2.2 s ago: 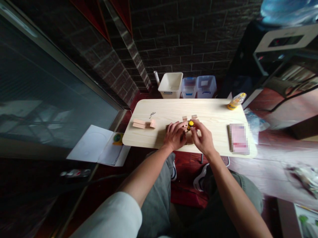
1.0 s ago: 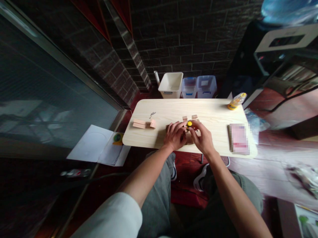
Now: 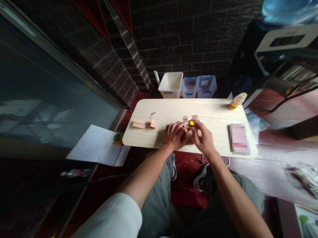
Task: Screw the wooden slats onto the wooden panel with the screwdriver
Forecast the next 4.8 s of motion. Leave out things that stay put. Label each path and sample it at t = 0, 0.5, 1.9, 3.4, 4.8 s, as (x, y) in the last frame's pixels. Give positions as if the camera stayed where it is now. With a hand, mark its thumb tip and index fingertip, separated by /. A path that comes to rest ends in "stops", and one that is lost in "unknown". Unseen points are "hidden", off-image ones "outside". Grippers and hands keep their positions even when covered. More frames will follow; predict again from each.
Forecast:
yellow and black screwdriver: (191, 125) (191, 124) (191, 126) (189, 134) (185, 130)
left hand: (186, 136)/(188, 130) (185, 136)/(188, 130) (186, 135)/(188, 131) (182, 140)/(183, 135) (179, 138)/(185, 137)
right hand: (193, 129)/(190, 121) (194, 129)/(191, 121) (195, 130)/(191, 121) (191, 139)/(190, 130) (188, 133)/(182, 127)

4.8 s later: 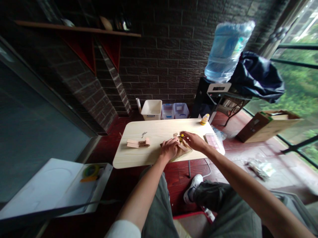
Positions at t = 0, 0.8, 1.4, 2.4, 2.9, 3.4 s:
yellow and black screwdriver: (181, 137) (183, 136) (183, 136) (184, 136) (187, 133) (191, 134)
left hand: (175, 147)/(179, 145) (177, 148)/(179, 145) (176, 147)/(179, 146) (176, 147)/(179, 144) (176, 146)/(176, 143) (176, 142)/(174, 138)
right hand: (184, 139)/(180, 136) (185, 137)/(181, 134) (185, 138)/(181, 135) (186, 138)/(183, 135) (190, 135)/(186, 131) (193, 136)/(190, 132)

